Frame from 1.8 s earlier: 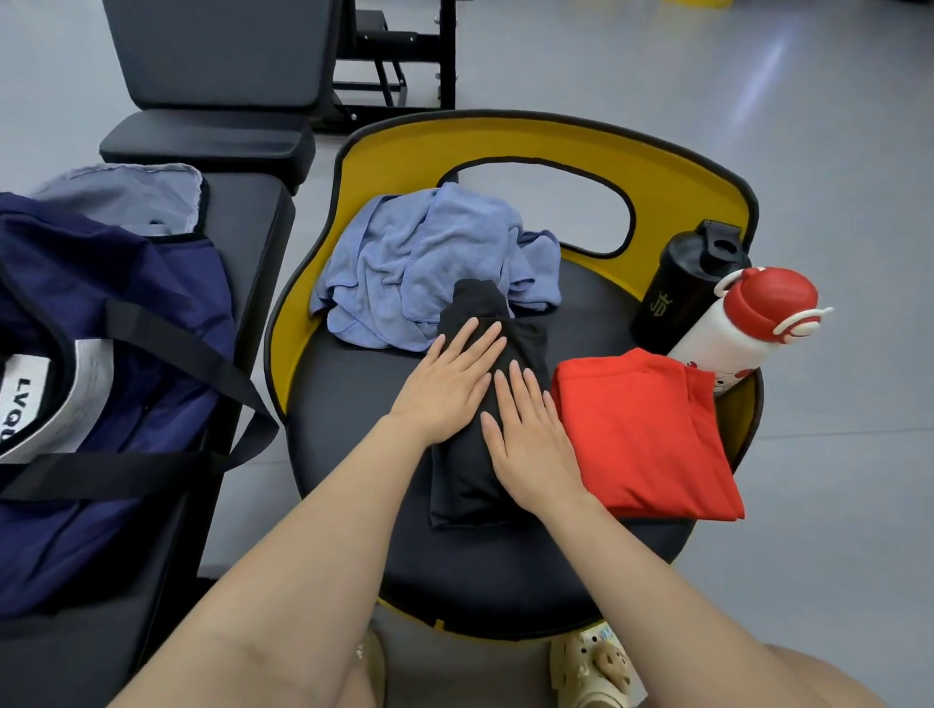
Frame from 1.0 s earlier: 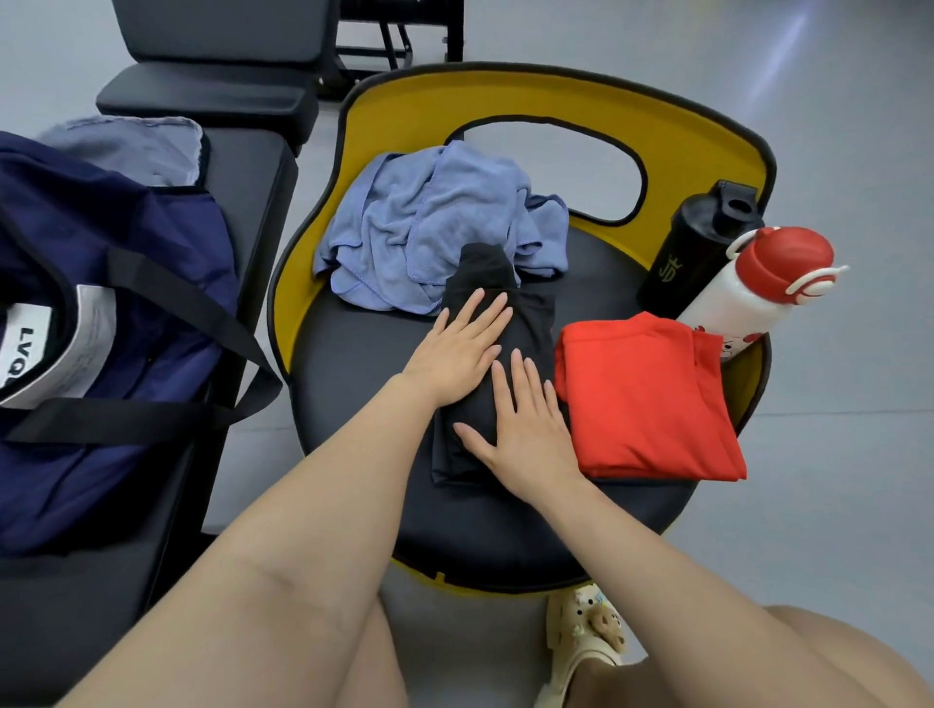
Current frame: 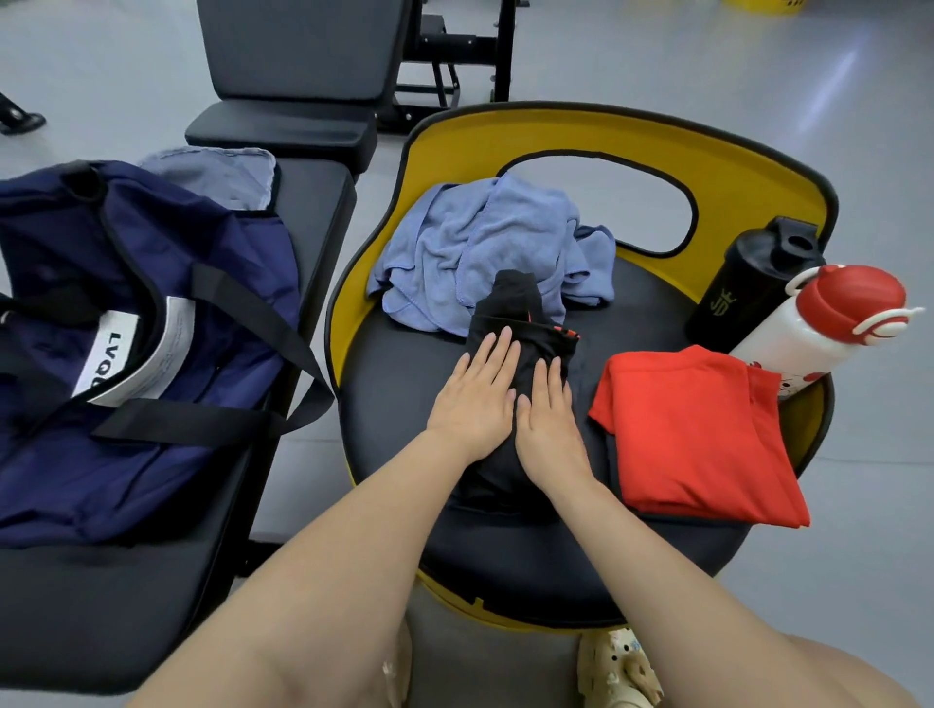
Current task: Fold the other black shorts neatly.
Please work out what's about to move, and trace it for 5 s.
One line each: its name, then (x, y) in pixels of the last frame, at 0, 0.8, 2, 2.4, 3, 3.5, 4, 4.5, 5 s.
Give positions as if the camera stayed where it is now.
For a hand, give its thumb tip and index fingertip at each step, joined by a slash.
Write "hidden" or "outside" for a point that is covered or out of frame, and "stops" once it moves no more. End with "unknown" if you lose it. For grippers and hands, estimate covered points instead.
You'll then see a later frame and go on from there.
black shorts: (514, 394) (404, 392) (379, 377) (370, 381) stops
folded red shirt stacked with a dark garment: (698, 435) (698, 435) (698, 435) (698, 435) (686, 432) (660, 433) (553, 406) (487, 384) (489, 381)
left hand: (510, 380)/(510, 332) (392, 380)/(384, 333) (402, 366)/(398, 320) (519, 383)/(520, 334) (675, 416)/(674, 368) (662, 420)/(658, 373) (553, 392)/(545, 348) (472, 369)/(461, 328) (468, 367)/(461, 326)
right hand: (535, 392)/(548, 362) (409, 393)/(425, 352) (439, 385)/(451, 346) (569, 385)/(584, 345) (703, 410)/(718, 370) (678, 420)/(691, 380) (568, 395)/(580, 356) (496, 371)/(510, 332) (495, 369)/(510, 332)

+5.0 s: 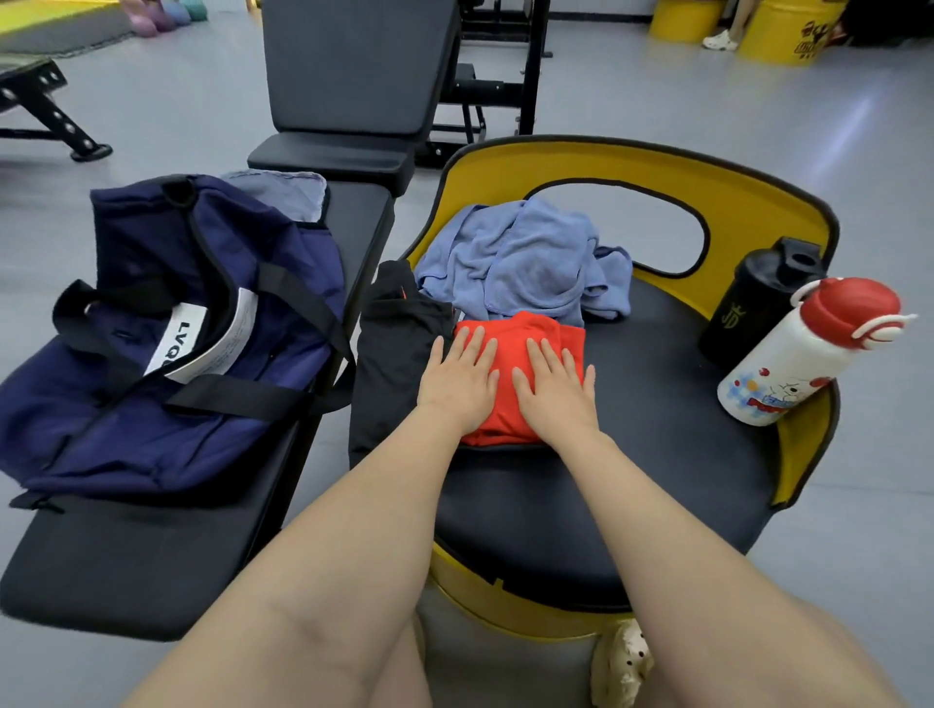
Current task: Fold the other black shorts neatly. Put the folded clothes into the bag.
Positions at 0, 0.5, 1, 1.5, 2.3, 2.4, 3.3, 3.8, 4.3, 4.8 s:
navy duffel bag: (182, 339) (182, 339) (182, 339) (182, 339) (182, 339) (182, 339) (179, 345) (131, 330) (124, 363) (138, 390)
left hand: (495, 365)/(490, 329) (428, 320)/(423, 257) (148, 225)/(120, 109) outside outside (24, 323)/(43, 272) (153, 382)/(154, 361) outside/(13, 303) outside outside
right hand: (519, 368)/(534, 336) (506, 328)/(532, 279) (393, 217)/(432, 138) (18, 124)/(105, 10) (108, 258)/(146, 188) (142, 276)/(171, 207) (225, 351)/(231, 312) (213, 272)/(198, 246) (278, 207)/(258, 207) (257, 281)/(189, 218)

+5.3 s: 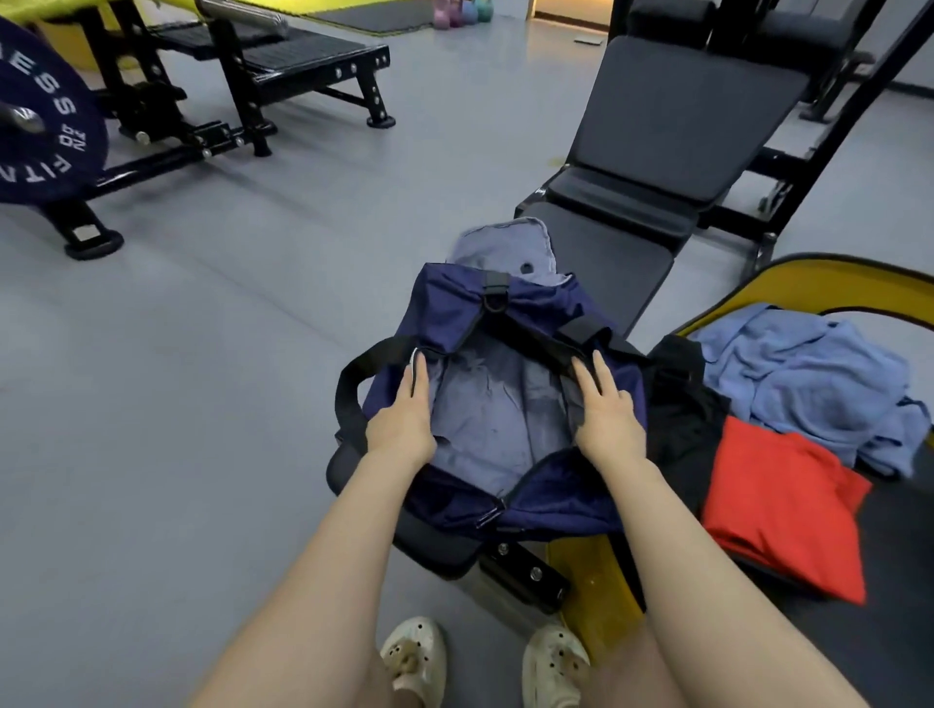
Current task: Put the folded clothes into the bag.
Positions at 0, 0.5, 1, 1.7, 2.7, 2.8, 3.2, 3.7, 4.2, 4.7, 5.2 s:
black shorts: (683, 423) (683, 423) (683, 423) (683, 423) (683, 423) (684, 440) (683, 443) (687, 436) (680, 452) (678, 472) (675, 466)
navy duffel bag: (499, 401) (499, 402) (474, 393) (485, 398) (502, 401) stops
left hand: (414, 430)/(412, 349) (417, 426)/(433, 347) (376, 417)/(408, 338) (389, 427)/(423, 355) (426, 437)/(459, 367) (426, 441)/(460, 371) (429, 443)/(464, 375) (428, 450)/(464, 381) (431, 461)/(464, 390) (436, 458)/(468, 395) (448, 456)/(474, 395)
right hand: (598, 424)/(578, 355) (572, 393)/(611, 359) (545, 405)/(534, 359) (586, 406)/(596, 364) (639, 534)/(645, 459) (648, 521)/(645, 454) (679, 490)/(661, 463) (658, 513)/(650, 460) (683, 488)/(663, 464) (698, 486)/(672, 444) (652, 519)/(650, 440)

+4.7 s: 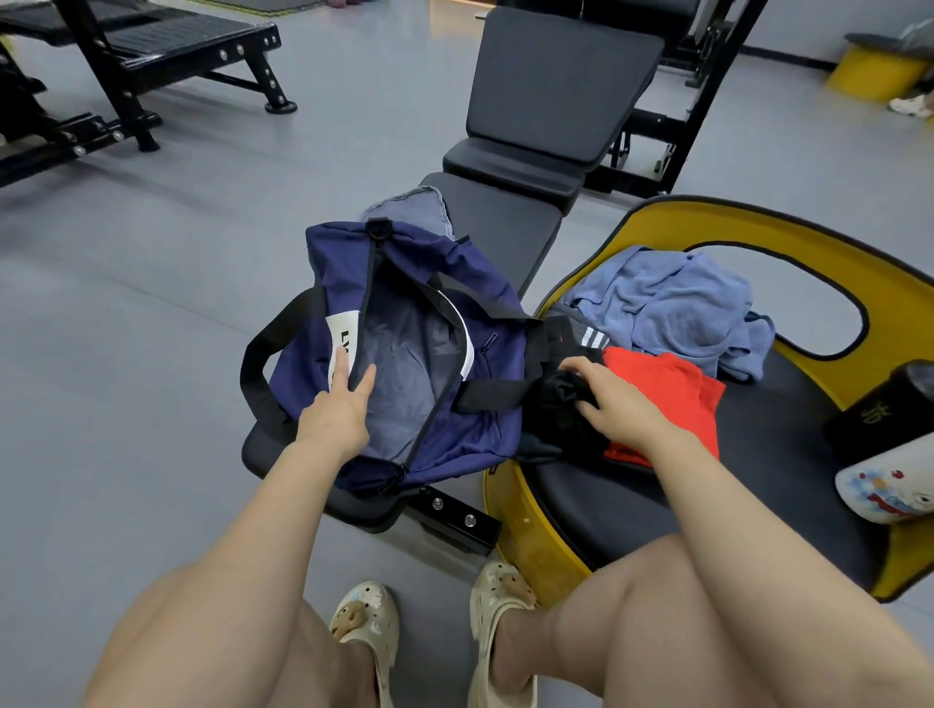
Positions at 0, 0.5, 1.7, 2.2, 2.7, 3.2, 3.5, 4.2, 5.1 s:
black shorts: (559, 394) (558, 392) (552, 396) (549, 400) (559, 393) (503, 343) (387, 343) (432, 366) (381, 399)
navy duffel bag: (401, 359) (400, 357) (398, 357) (397, 358) (396, 361) (389, 358) (388, 356) (386, 360) (382, 365)
left hand: (343, 419)/(369, 356) (356, 415)/(375, 356) (334, 416)/(359, 346) (324, 433)/(344, 357) (326, 426)/(350, 351) (327, 425)/(341, 350) (331, 426)/(331, 342) (319, 411)/(306, 325) (318, 421)/(314, 335)
right hand: (582, 406)/(557, 374) (548, 443)/(542, 375) (529, 399)/(557, 345) (521, 406)/(548, 356) (549, 378)/(582, 335) (497, 311)/(549, 261) (394, 321)/(447, 287) (436, 393)/(451, 317) (356, 376)/(364, 346)

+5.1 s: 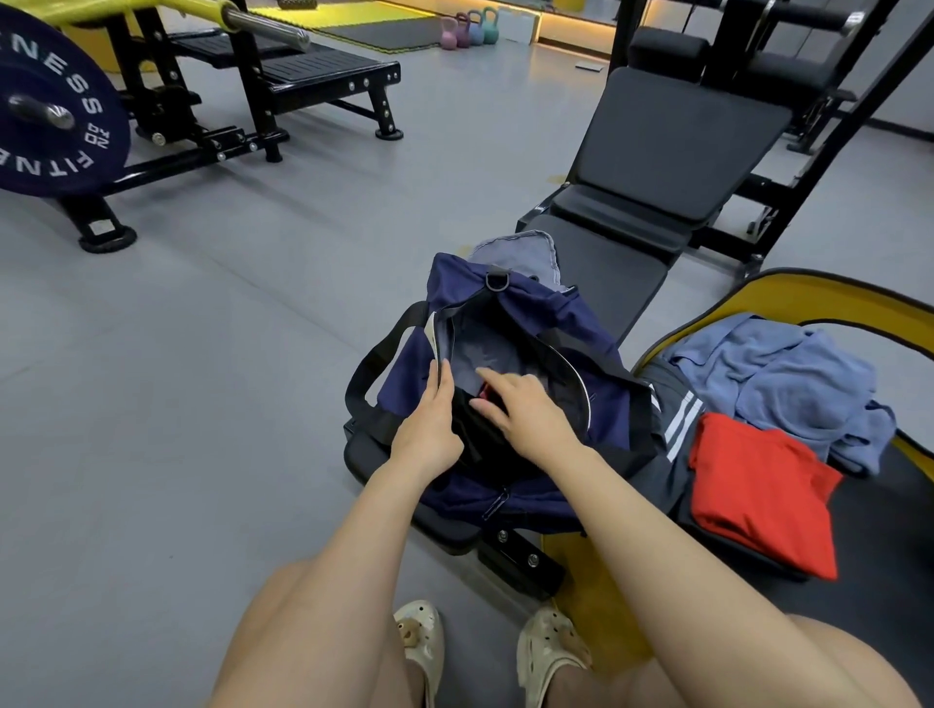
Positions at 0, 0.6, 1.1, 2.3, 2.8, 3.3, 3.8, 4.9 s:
black shorts: (499, 428) (511, 419) (511, 419) (508, 428) (509, 427) (513, 429) (545, 434) (545, 434)
left hand: (437, 438)/(443, 357) (432, 439)/(443, 357) (434, 429)/(453, 349) (440, 440)/(463, 363) (442, 443)/(460, 362) (441, 443)/(460, 367) (439, 442)/(464, 369) (442, 443)/(465, 373)
right hand: (474, 401)/(480, 373) (597, 405)/(589, 414) (604, 382)/(607, 372) (492, 465)/(488, 441) (479, 481)/(443, 443) (477, 454)/(487, 408) (542, 407)/(550, 391) (649, 493)/(655, 456)

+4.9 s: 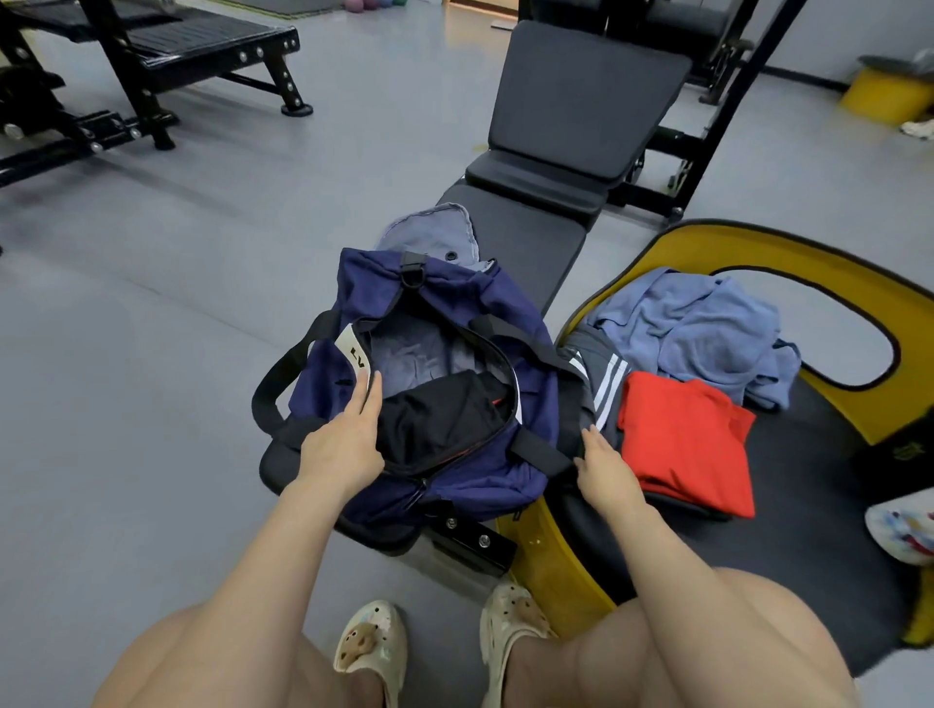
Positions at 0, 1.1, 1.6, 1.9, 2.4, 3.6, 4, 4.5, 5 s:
dark grey shorts with white stripes: (595, 391) (600, 371) (654, 419) (635, 416) (643, 323) (434, 385) (431, 382) (444, 373) (440, 372)
left hand: (356, 447)/(374, 368) (360, 447)/(384, 370) (362, 455)/(386, 375) (362, 458)/(388, 378) (362, 457)/(380, 370) (351, 440)/(360, 351) (455, 409)/(420, 346) (513, 404)/(492, 344) (398, 355)/(396, 342)
right hand: (581, 460)/(586, 422) (607, 364)/(587, 352) (700, 452)/(667, 422) (632, 436)/(639, 440) (636, 292)/(650, 328) (365, 417)/(361, 456) (527, 410)/(528, 399) (524, 405)/(510, 387) (479, 406)/(490, 398)

